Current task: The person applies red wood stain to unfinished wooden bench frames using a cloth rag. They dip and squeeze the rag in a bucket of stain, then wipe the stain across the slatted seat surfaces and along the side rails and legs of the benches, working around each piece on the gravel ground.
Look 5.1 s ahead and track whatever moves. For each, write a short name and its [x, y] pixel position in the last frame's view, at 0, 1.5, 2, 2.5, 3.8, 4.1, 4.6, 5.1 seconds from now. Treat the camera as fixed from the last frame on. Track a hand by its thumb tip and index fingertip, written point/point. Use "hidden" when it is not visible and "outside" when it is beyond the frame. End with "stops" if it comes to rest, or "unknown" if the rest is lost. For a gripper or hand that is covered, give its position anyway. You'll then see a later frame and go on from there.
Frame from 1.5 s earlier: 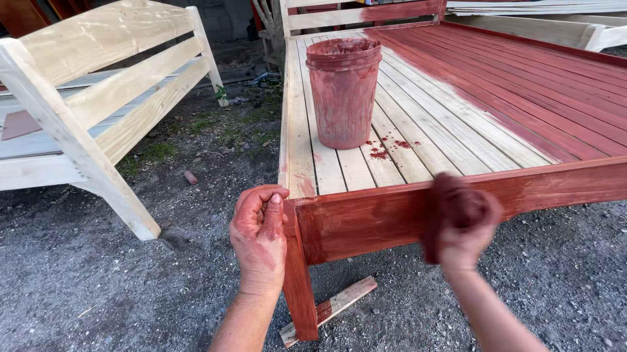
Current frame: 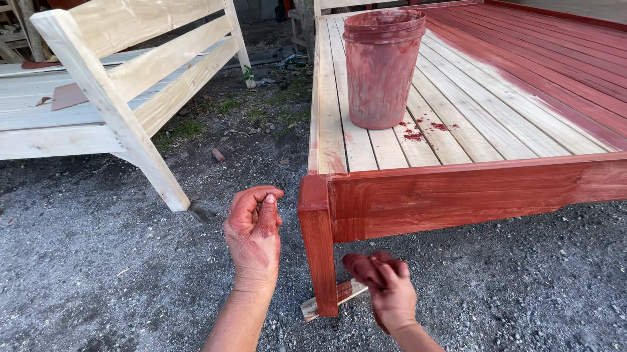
red-stained cloth rag: [374, 274] [353, 214] [514, 217] [468, 226] [350, 247] [349, 199] [377, 228] [373, 246]
left hand: [272, 196]/[279, 194] [291, 181]/[297, 181] [317, 172]/[323, 174] [301, 179]/[307, 179] [260, 198]/[268, 199] [264, 196]/[273, 196] [266, 191]/[274, 192] [275, 180]/[283, 181]
right hand: [370, 281]/[374, 257] [354, 213]/[373, 201] [510, 200]/[555, 196] [508, 212]/[510, 211] [349, 245]/[359, 236] [349, 199]/[361, 190] [376, 230]/[387, 215] [376, 246]/[384, 238]

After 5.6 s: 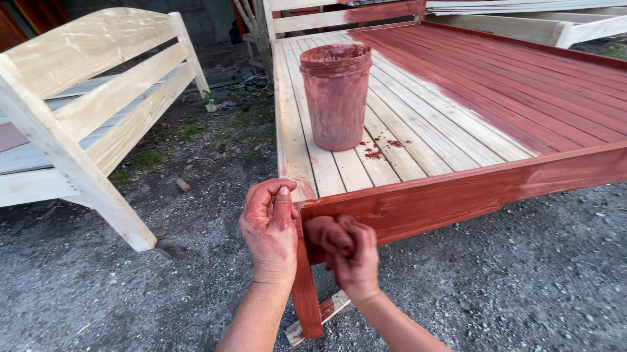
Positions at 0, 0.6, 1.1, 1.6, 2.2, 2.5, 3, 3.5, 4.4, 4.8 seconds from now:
red-stained cloth rag: [329, 238] [517, 183] [539, 177] [360, 219] [383, 204] [445, 188] [577, 175] outside outside outside
left hand: [286, 189]/[293, 189] [328, 153]/[335, 154] [293, 159]/[301, 159] [322, 125]/[328, 126] [356, 89]/[363, 90] [417, 81]/[419, 82] [552, 73]/[523, 55] outside outside [619, 125]/[606, 110]
right hand: [335, 247]/[349, 230] [547, 164]/[555, 161] [554, 152]/[590, 149] [363, 214]/[380, 205] [338, 217]/[346, 196] [456, 200]/[449, 178] [585, 181]/[591, 166] outside outside outside

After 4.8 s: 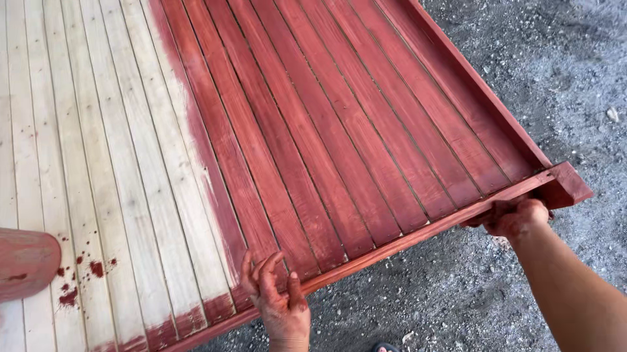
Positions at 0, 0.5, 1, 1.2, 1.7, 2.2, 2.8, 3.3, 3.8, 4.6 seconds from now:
red-stained cloth rag: [495, 214] [381, 266] [242, 325] [194, 350] [272, 313] [384, 267] [504, 216] [572, 195] [453, 209] outside
left hand: [291, 271]/[280, 254] [194, 315]/[182, 297] outside outside [138, 346]/[126, 330] [286, 258]/[278, 240] [344, 223]/[341, 204] [330, 226]/[327, 208] [196, 309]/[180, 288] outside
right hand: [522, 193]/[507, 183] [393, 228]/[375, 232] [260, 290]/[240, 299] [209, 312]/[185, 325] [289, 290]/[273, 281] [394, 247]/[382, 239] [506, 195]/[494, 189] [581, 197]/[596, 178] [452, 201]/[468, 201] outside/[106, 338]

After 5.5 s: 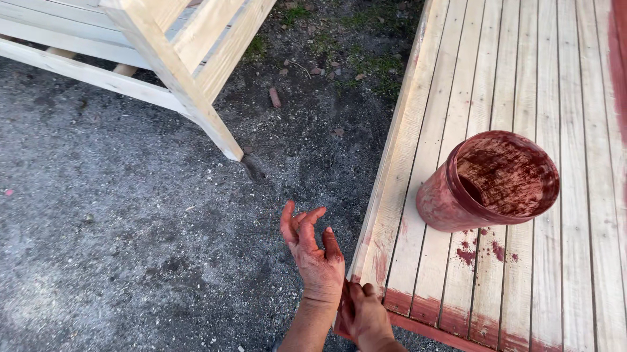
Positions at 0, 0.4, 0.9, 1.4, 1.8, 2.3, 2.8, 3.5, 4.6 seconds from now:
red-stained cloth rag: [347, 301] [368, 235] [513, 154] [494, 174] [461, 197] [507, 160] [450, 197] [492, 160] [481, 190]
left hand: [326, 231]/[322, 211] [373, 235]/[356, 191] [499, 191]/[502, 130] [466, 193]/[466, 156] [431, 190]/[437, 165] [425, 180]/[436, 167] [424, 185]/[429, 169] [478, 182]/[472, 153] [456, 204]/[438, 176]
right hand: [349, 305]/[349, 281] [377, 242]/[377, 216] [529, 187]/[529, 140] [520, 189]/[525, 178] [465, 194]/[464, 191] [567, 110]/[582, 98] [460, 192]/[457, 193] [532, 130]/[511, 143] [510, 170]/[500, 173]

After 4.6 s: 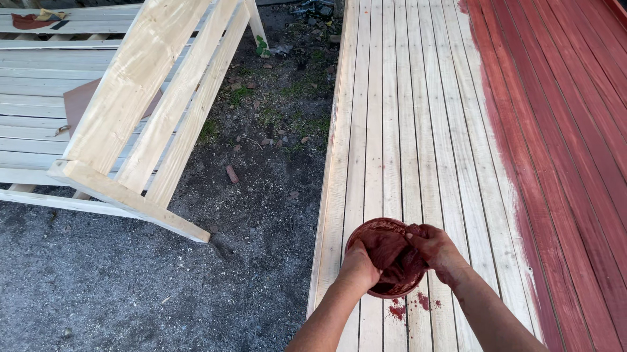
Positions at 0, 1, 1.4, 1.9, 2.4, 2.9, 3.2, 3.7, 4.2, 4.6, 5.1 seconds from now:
red-stained cloth rag: [394, 252] [404, 221] [382, 249] [389, 247] [386, 250] [386, 259] [386, 257] [397, 236] [413, 227] [397, 225] [406, 225]
left hand: [378, 269]/[361, 244] [393, 252]/[375, 228] [376, 251]/[369, 228] [368, 270]/[369, 221] [373, 268]/[395, 237] [373, 276]/[372, 240] [376, 275]/[370, 248] [385, 231]/[389, 222] [373, 235]/[378, 230] [371, 239]/[382, 224] [381, 245]/[380, 241]
right hand: [409, 234]/[406, 235] [419, 196]/[417, 191] [396, 273]/[396, 234] [375, 265]/[373, 238] [386, 284]/[377, 263] [373, 269]/[373, 257] [379, 277]/[380, 249] [387, 239]/[393, 224] [392, 230]/[403, 215] [378, 235]/[387, 218] [393, 234]/[401, 218]

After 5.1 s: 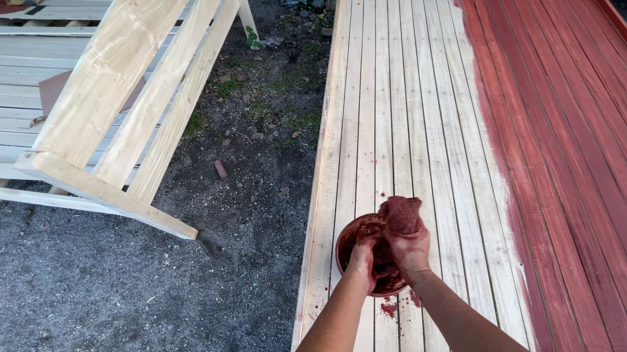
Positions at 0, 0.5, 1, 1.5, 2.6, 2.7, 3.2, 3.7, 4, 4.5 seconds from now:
red-stained cloth rag: [398, 221] [402, 222] [392, 216] [389, 216] [400, 218] [403, 214] [384, 206] [367, 192] [337, 196] [250, 216]
left hand: [373, 241]/[372, 237] [362, 234]/[368, 230] [396, 251]/[386, 237] [405, 262]/[394, 241] [385, 248]/[377, 229] [390, 246]/[379, 226] [379, 196]/[366, 194] [334, 165]/[336, 160] [300, 183]/[288, 164] [207, 194]/[207, 185]
right hand: [385, 230]/[393, 213] [385, 226]/[394, 213] [382, 226]/[384, 217] [382, 229]/[382, 220] [399, 225]/[398, 211] [400, 225]/[401, 206] [391, 233]/[393, 209] [390, 227]/[391, 220] [392, 214]/[392, 210] [303, 227]/[306, 214]

